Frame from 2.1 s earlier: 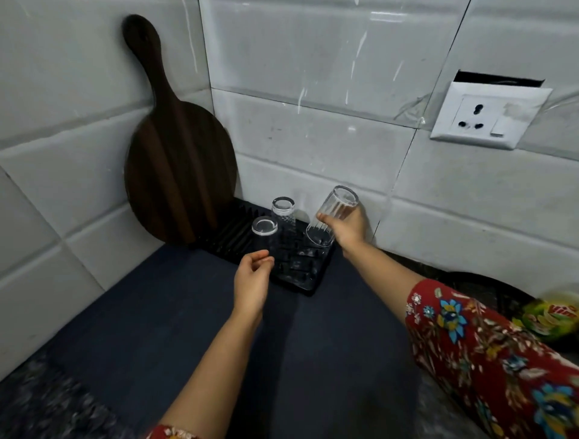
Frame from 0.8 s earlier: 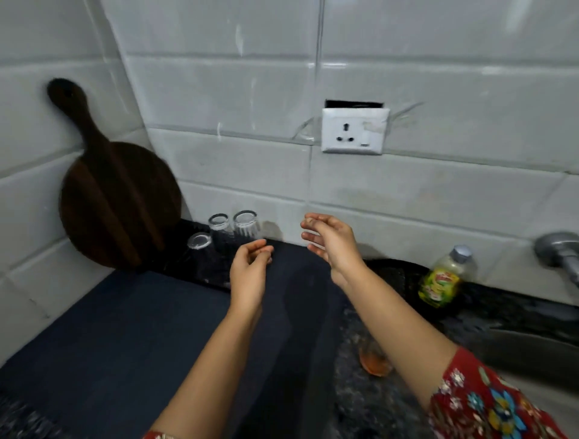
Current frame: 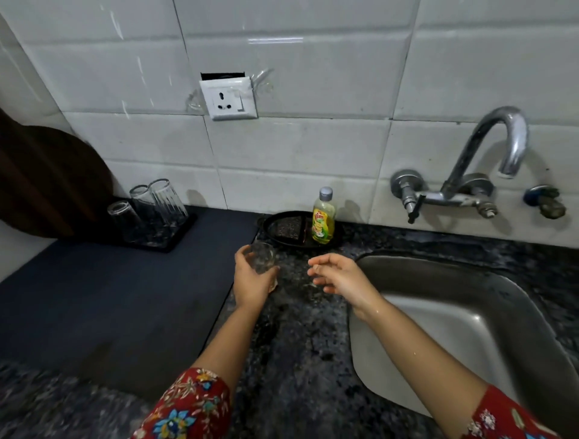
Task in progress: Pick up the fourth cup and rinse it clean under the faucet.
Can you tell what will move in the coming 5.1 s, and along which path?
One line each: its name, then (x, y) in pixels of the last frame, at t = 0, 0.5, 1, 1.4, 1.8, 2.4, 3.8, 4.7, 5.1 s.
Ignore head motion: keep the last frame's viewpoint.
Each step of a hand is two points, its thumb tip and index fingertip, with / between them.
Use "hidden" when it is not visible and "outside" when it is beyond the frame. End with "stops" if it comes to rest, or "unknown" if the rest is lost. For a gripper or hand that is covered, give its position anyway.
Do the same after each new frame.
clear glass cup: (262, 264) (354, 279) (464, 294) (468, 276) (466, 272) (458, 296) (447, 300) (441, 304) (426, 320)
metal faucet lever handle: (415, 208) (415, 208) (415, 208) (419, 197) (416, 196) (416, 208) stops
left hand: (279, 266)/(249, 247) (366, 280)/(338, 252) (440, 245)/(414, 237) (437, 187)/(422, 218) (424, 190)/(414, 216) (454, 330)/(451, 290) (454, 319)/(452, 296) (445, 331)/(449, 300) (406, 329)/(419, 305)
right hand: (313, 266)/(308, 265) (350, 309)/(361, 268) (437, 299)/(457, 274) (447, 284)/(471, 263) (444, 280)/(468, 259) (444, 304)/(457, 277) (462, 315)/(450, 315) (460, 312)/(453, 315) (435, 337)/(424, 319)

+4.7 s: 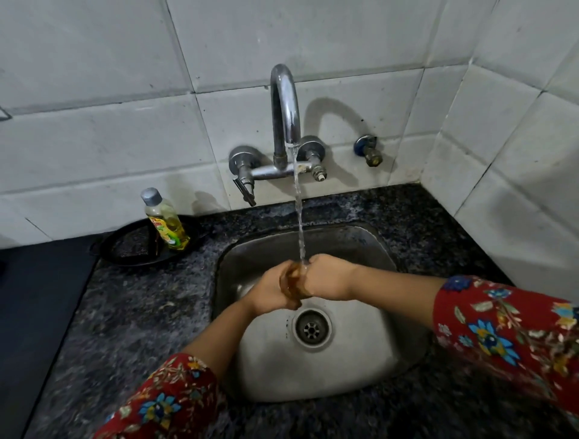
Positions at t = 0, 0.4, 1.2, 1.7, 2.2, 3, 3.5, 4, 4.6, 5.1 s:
clear glass cup: (295, 281) (286, 301) (297, 272) (298, 262) (296, 271) (299, 276) (304, 260) (293, 269) stops
left hand: (303, 305)/(303, 272) (272, 315)/(283, 285) (304, 288)/(306, 262) (307, 278)/(302, 254) (304, 295)/(307, 264) (288, 243)/(300, 248) (299, 237)/(316, 245) (310, 259)/(309, 251) (315, 266)/(318, 249) (313, 267)/(317, 252)
right hand: (313, 281)/(310, 285) (292, 316)/(282, 302) (310, 283)/(306, 288) (304, 282)/(301, 293) (316, 272)/(313, 279) (293, 251)/(282, 245) (305, 237)/(299, 235) (308, 259)/(306, 226) (304, 236)/(304, 249) (301, 238)/(304, 251)

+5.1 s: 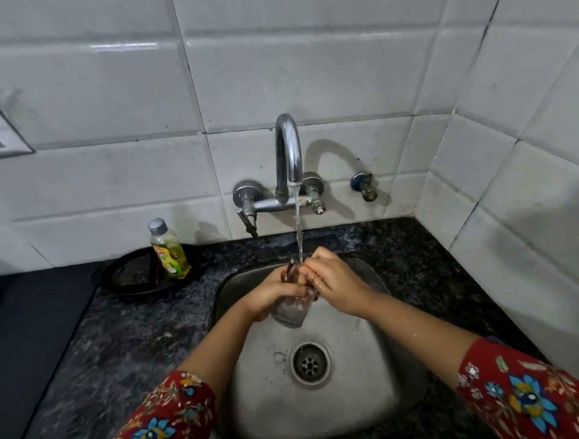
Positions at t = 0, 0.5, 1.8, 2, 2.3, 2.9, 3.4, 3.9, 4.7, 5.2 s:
clear glass cup: (294, 297) (291, 294) (293, 290) (296, 290) (292, 300) (292, 296) (291, 300) (299, 279) (302, 292) (284, 265)
left hand: (312, 298)/(316, 283) (315, 298)/(311, 280) (306, 316)/(312, 283) (306, 312)/(310, 278) (299, 326)/(304, 289) (305, 316)/(292, 284) (278, 278)/(305, 287) (305, 260)/(294, 267) (298, 257)/(305, 269) (268, 251)/(295, 263)
right hand: (301, 269)/(303, 282) (299, 267)/(303, 284) (305, 301)/(297, 297) (319, 302)/(309, 305) (315, 303)/(309, 307) (304, 308)/(287, 309) (296, 283)/(287, 279) (310, 317)/(317, 259) (291, 299)/(288, 296) (272, 281)/(294, 260)

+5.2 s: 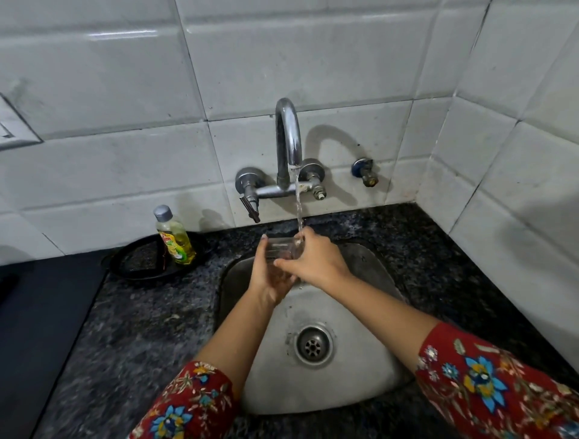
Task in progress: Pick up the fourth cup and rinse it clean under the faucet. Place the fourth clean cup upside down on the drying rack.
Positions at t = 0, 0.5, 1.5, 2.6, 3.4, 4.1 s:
clear glass cup: (286, 249) (308, 272) (312, 284) (335, 261) (138, 279) outside
left hand: (270, 236)/(297, 248) (292, 236)/(273, 234) (280, 256)/(290, 257) (299, 277)/(293, 272) (69, 307)/(75, 296) outside
right hand: (274, 263)/(296, 244) (292, 287)/(305, 255) (310, 310)/(307, 267) (313, 271)/(329, 234) (139, 263)/(146, 271) outside

